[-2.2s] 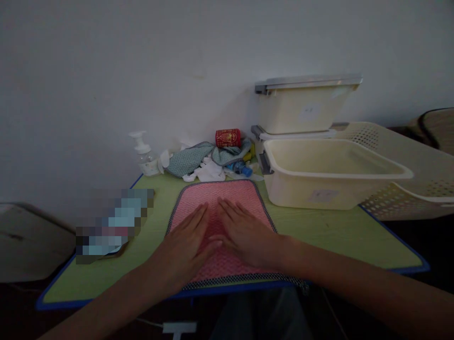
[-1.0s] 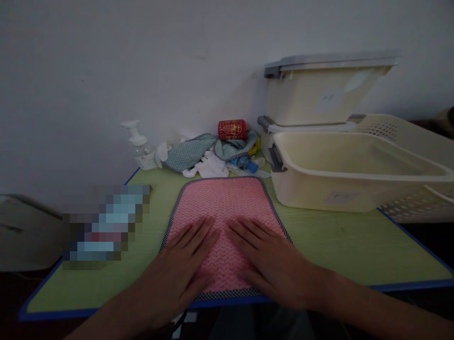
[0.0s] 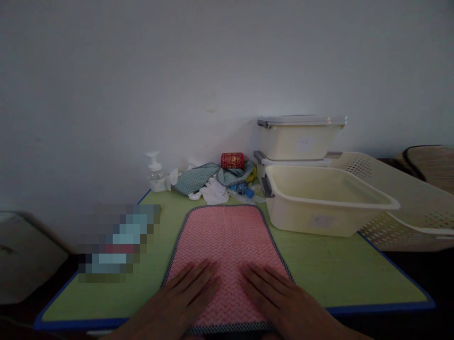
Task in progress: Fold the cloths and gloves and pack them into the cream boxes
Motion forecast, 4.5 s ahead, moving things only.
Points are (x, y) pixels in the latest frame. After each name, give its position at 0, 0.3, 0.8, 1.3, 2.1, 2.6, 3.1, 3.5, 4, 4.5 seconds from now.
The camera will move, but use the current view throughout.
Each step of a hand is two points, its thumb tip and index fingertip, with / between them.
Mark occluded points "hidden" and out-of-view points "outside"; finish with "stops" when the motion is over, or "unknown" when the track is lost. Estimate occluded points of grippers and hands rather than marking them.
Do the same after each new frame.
pink cloth with checkered trim: (227, 258) (228, 256) (224, 241) (221, 237) (222, 244) (222, 242) (220, 241) (219, 238) stops
left hand: (196, 329)/(224, 281) (188, 307)/(218, 291) (212, 235)/(210, 245) (213, 227)/(213, 234) (203, 223)/(201, 233) (203, 219)/(199, 224) (206, 215)/(201, 218) (196, 211)/(200, 214) (191, 215)/(193, 215) (193, 215)/(190, 218)
right hand: (264, 332)/(238, 284) (289, 303)/(252, 301) (259, 226)/(248, 231) (247, 219)/(243, 221) (246, 221)/(244, 225) (248, 218)/(246, 222) (253, 214)/(246, 211) (254, 213)/(246, 213) (250, 209)/(242, 208) (249, 209)/(244, 211)

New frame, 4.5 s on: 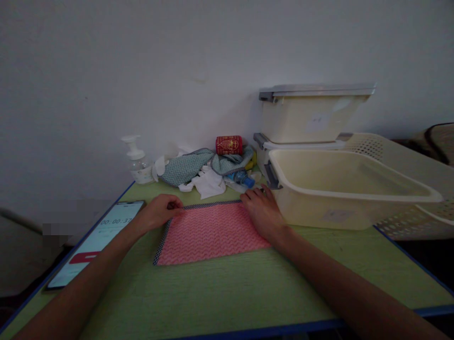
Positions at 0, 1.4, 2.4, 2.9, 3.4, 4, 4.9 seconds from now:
left hand: (184, 210)/(181, 212) (213, 229)/(213, 209) (205, 233)/(205, 210) (193, 237)/(190, 212) (186, 231)/(182, 210) (172, 262)/(177, 246) (159, 242)/(166, 240)
right hand: (249, 201)/(243, 203) (217, 230)/(212, 209) (222, 228)/(230, 203) (226, 226)/(233, 203) (228, 226)/(236, 204) (236, 253)/(236, 246) (279, 219)/(271, 220)

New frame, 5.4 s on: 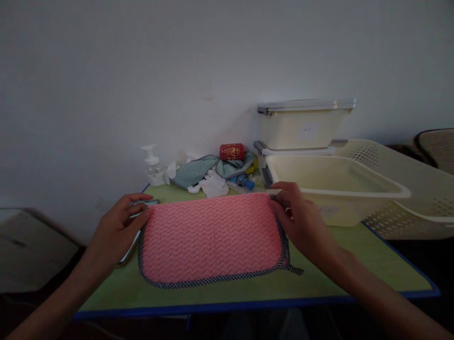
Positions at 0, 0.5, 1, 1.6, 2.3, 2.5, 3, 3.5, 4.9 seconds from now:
pink cloth with checkered trim: (214, 238) (214, 249) (214, 216) (215, 217) (215, 217) (215, 217) (215, 217) (206, 221) (221, 221)
left hand: (158, 208)/(155, 200) (191, 249)/(197, 227) (202, 221)/(203, 204) (189, 211)/(177, 192) (188, 216)/(177, 197) (191, 218)/(183, 202) (187, 207)/(175, 195) (178, 203)/(184, 189) (236, 231)/(241, 234)
right hand: (272, 201)/(266, 190) (232, 247)/(228, 222) (223, 223)/(223, 204) (225, 223)/(225, 205) (225, 224)/(227, 205) (225, 224)/(227, 205) (225, 224)/(227, 206) (235, 241)/(226, 229) (255, 212)/(241, 203)

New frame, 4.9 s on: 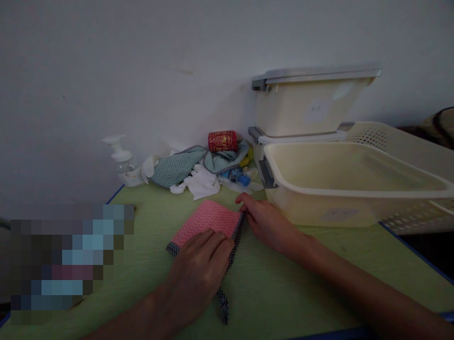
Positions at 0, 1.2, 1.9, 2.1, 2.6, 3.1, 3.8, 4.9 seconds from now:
pink cloth with checkered trim: (209, 231) (209, 240) (209, 241) (209, 241) (211, 241) (212, 240) (211, 236) (212, 236)
left hand: (227, 247)/(234, 249) (229, 255)/(239, 227) (229, 255)/(239, 224) (229, 256)/(225, 214) unknown
right hand: (251, 214)/(234, 204) (246, 216)/(237, 215) (246, 216)/(240, 221) (245, 215)/(240, 222) (233, 226)/(223, 231) (224, 231)/(221, 232) (230, 255)/(233, 251) (246, 270)/(237, 267)

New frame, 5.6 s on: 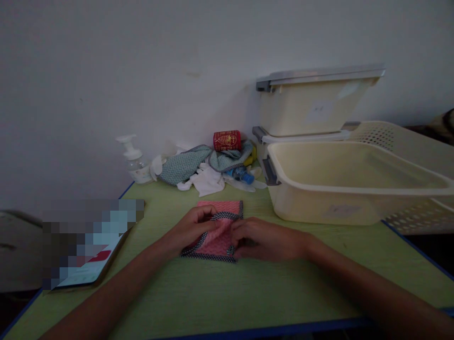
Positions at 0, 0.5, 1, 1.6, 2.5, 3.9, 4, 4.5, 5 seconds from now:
left hand: (227, 222)/(218, 223) (224, 219)/(219, 219) (221, 218)/(218, 211) (226, 223)/(217, 223) (228, 241)/(225, 234) (232, 263)/(235, 261) (232, 263)/(233, 259) (223, 228)/(231, 230) (228, 236)/(235, 217)
right hand: (236, 257)/(240, 262) (236, 250)/(240, 254) (228, 249)/(219, 256) (230, 245)/(214, 248) (228, 248)/(222, 250) (240, 255)/(235, 256) (240, 255)/(236, 256) (239, 250)/(233, 255) (224, 231)/(218, 221)

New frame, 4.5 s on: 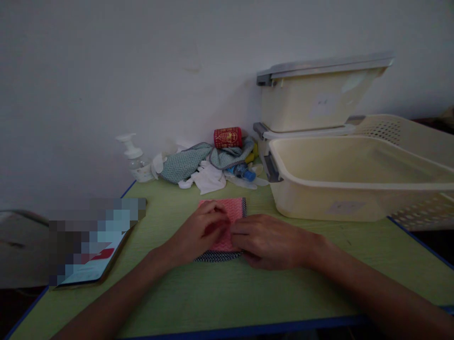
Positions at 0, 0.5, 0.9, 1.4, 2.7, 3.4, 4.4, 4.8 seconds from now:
left hand: (225, 225)/(232, 228) (230, 234)/(237, 214) (230, 238)/(232, 208) (219, 241)/(217, 206) (202, 243)/(214, 240) (207, 241)/(215, 238) (211, 225)/(206, 236) (212, 220)/(209, 221)
right hand: (242, 247)/(235, 252) (226, 229)/(219, 218) (222, 239)/(220, 205) (229, 241)/(228, 204) (237, 244)/(239, 247) (241, 241)/(236, 242) (240, 226)/(248, 234) (240, 217)/(247, 223)

